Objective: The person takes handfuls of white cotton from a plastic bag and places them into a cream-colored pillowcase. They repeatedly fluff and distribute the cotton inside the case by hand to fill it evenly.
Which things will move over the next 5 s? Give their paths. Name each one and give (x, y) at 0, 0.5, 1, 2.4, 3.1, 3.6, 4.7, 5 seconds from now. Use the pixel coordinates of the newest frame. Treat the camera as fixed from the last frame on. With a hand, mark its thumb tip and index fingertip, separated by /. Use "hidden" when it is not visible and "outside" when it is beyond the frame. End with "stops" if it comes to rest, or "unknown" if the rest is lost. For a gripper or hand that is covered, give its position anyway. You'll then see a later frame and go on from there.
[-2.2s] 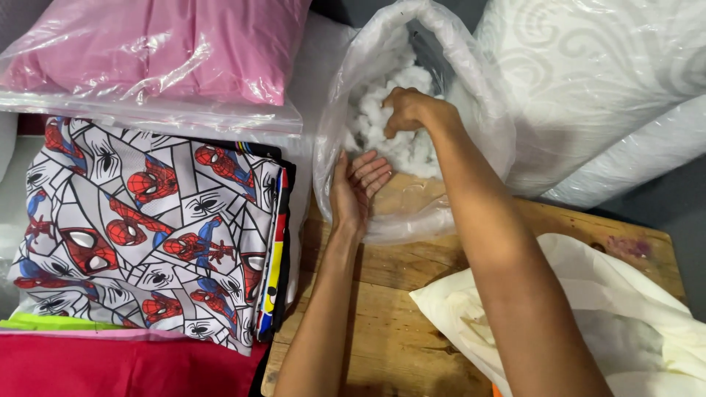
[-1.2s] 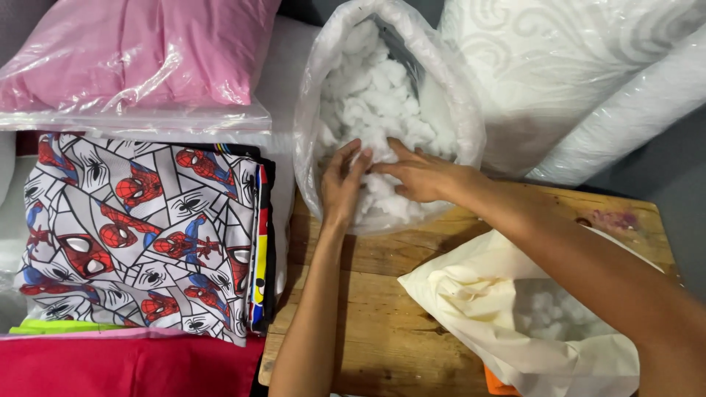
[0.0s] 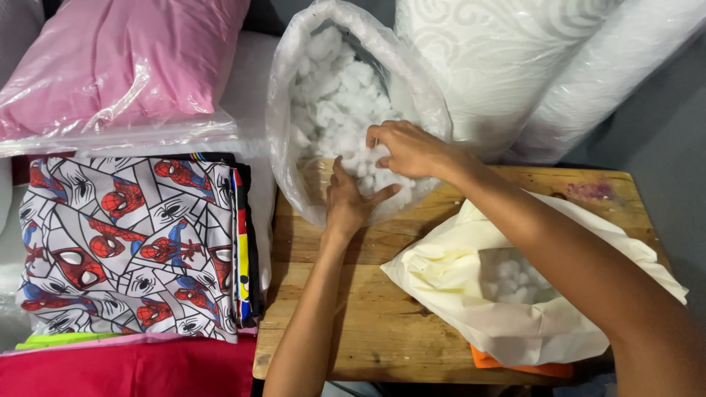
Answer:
handful of white cotton: (366, 172) (372, 184) (383, 182) (548, 217) (564, 218) (548, 198) (561, 220) (549, 218)
cream pillowcase: (521, 281) (521, 281) (521, 281) (528, 279) (544, 284) (576, 296) stops
left hand: (398, 192)/(340, 161) (383, 182)/(357, 190) (395, 180)/(374, 134) (563, 235)/(559, 197) (574, 231)/(575, 201) (555, 207)/(554, 175) (576, 232)/(568, 191) (563, 226)/(558, 194)
right hand: (381, 164)/(376, 150) (383, 191)/(384, 173) (392, 181)/(383, 156) (584, 255)/(565, 221) (578, 346)/(565, 241) (612, 315)/(583, 281) (607, 281)/(598, 276) (570, 339)/(557, 340)

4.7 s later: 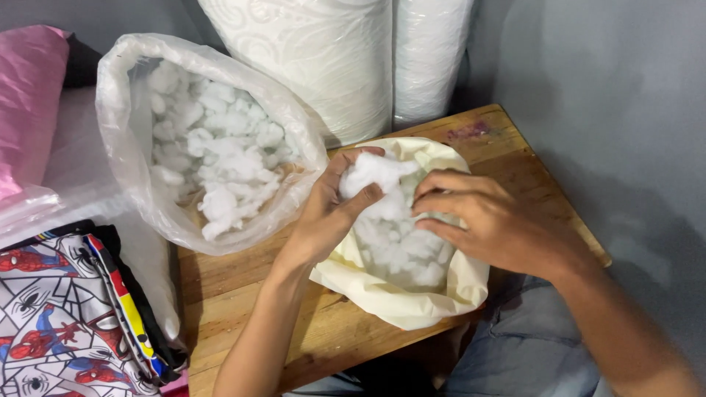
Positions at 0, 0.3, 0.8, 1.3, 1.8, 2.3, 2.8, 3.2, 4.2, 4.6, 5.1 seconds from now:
left hand: (385, 187)/(378, 150) (385, 184)/(381, 154) (385, 181)/(382, 162) (384, 181)/(379, 155) (382, 180)/(378, 154) (385, 182)/(379, 154) (378, 175)/(374, 150) (378, 174)/(372, 150) (375, 172)/(371, 151) (378, 175)/(376, 160) (379, 186)/(380, 161)
right hand: (422, 222)/(415, 220) (434, 280)/(428, 285) (411, 260)/(400, 229) (434, 304)/(442, 309) (410, 287)/(415, 292) (412, 267)/(400, 265) (437, 256)/(436, 267) (396, 243)/(398, 242) (417, 230)/(421, 239) (447, 375)/(446, 368) outside

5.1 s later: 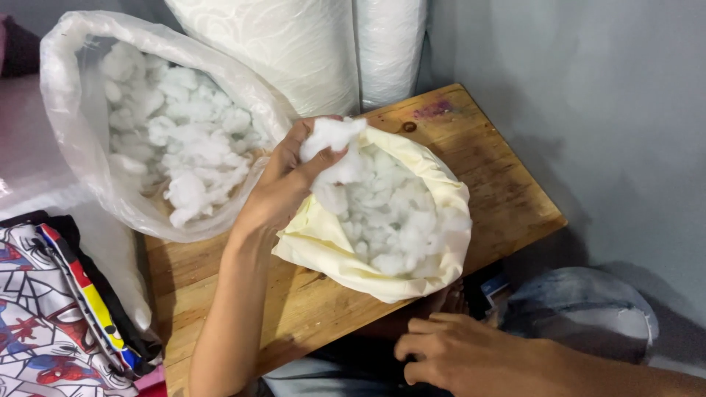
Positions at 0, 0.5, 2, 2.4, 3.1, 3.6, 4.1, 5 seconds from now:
handful of white cotton: (333, 146) (347, 157) (307, 135) (315, 152) (349, 152) (345, 151) (344, 143) (352, 169)
left hand: (342, 146)/(342, 124) (365, 167)/(355, 131) (323, 155)/(334, 123) (334, 142)/(327, 123) (353, 156)/(334, 132) (346, 163)/(338, 124) (367, 155)/(333, 111) (298, 110)/(320, 145)
right hand: (417, 381)/(414, 380) (381, 187)/(362, 120) (418, 138)/(416, 132) (393, 156)/(383, 137) (382, 165)/(384, 137) (378, 151)/(373, 137) (391, 143)/(396, 131) (383, 161)/(385, 141)

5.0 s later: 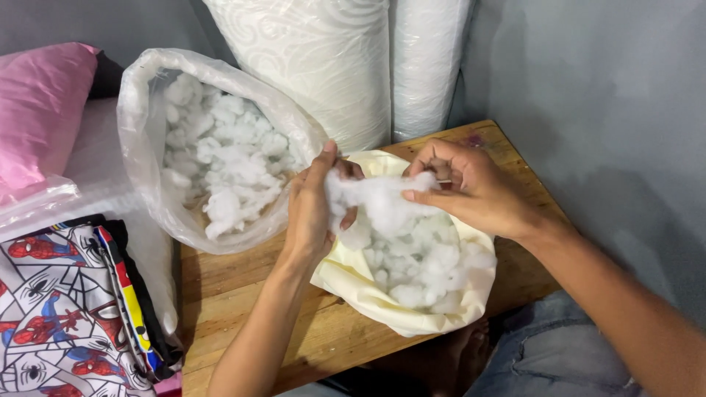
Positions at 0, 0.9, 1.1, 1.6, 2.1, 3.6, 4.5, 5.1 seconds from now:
handful of white cotton: (378, 198) (378, 178) (379, 180) (280, 146) (342, 170) (305, 159) (319, 172) (343, 181)
left hand: (332, 142)/(349, 175) (364, 153)/(363, 153) (403, 188)/(385, 185) (297, 136)/(294, 134) (366, 175)/(350, 152) (307, 151)/(310, 138) (339, 166)/(342, 159) (381, 184)/(373, 184)
right hand: (409, 193)/(413, 174) (416, 187)/(429, 173) (410, 194)/(422, 177) (449, 176)/(459, 158) (414, 186)/(414, 138) (474, 234)/(466, 237) (391, 217)/(387, 214) (390, 211)/(383, 176)

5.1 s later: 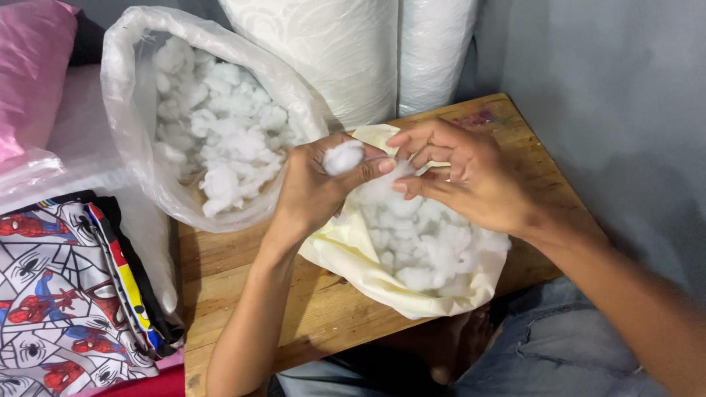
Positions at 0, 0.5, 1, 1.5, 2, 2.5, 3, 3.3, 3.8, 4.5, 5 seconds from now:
handful of white cotton: (349, 158) (361, 157) (416, 246) (406, 245) (379, 190) (389, 177) (385, 167) (387, 161) (315, 138) (389, 168) (388, 166)
left hand: (391, 161)/(381, 162) (402, 169)/(379, 161) (442, 285)/(448, 241) (418, 264)/(419, 243) (383, 148)/(396, 180) (390, 155)/(382, 163) (392, 152)/(377, 146) (407, 172)/(394, 146) (317, 107)/(301, 100) (401, 167)/(388, 154) (388, 172)/(382, 161)
right hand: (400, 192)/(393, 153) (412, 184)/(396, 150) (430, 206)/(434, 180) (452, 207)/(452, 214) (380, 208)/(393, 154) (413, 172)/(414, 157) (406, 179)/(407, 144) (412, 175)/(408, 141) (411, 227)/(411, 208) (407, 205)/(401, 140) (421, 174)/(419, 166)

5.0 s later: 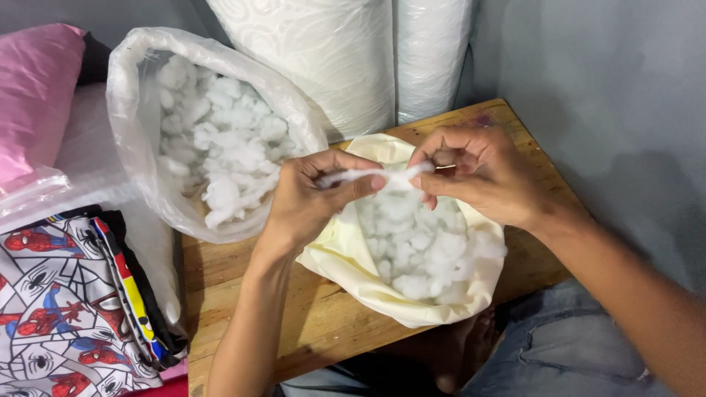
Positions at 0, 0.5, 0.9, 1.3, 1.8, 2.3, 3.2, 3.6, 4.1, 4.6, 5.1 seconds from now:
handful of white cotton: (381, 176) (314, 157) (367, 187) (370, 173) (380, 172) (324, 195) (383, 208) (346, 193) (355, 176) (389, 176) (373, 177)
left hand: (381, 183)/(375, 171) (315, 131)/(343, 139) (364, 150)/(383, 189) (367, 155)/(385, 162) (383, 178)/(375, 166) (346, 193)/(348, 178) (379, 200)/(397, 208) (338, 168)/(366, 183) (362, 177)/(371, 125) (386, 180)/(387, 165) (387, 184)/(386, 168)
right hand: (412, 184)/(411, 176) (424, 196)/(425, 181) (375, 220)/(384, 161) (398, 175)/(400, 167) (392, 197)/(389, 161) (423, 152)/(425, 138) (392, 207)/(374, 195) (430, 175)/(408, 159) (389, 206)/(381, 157) (383, 187)/(393, 173) (393, 181)/(389, 172)

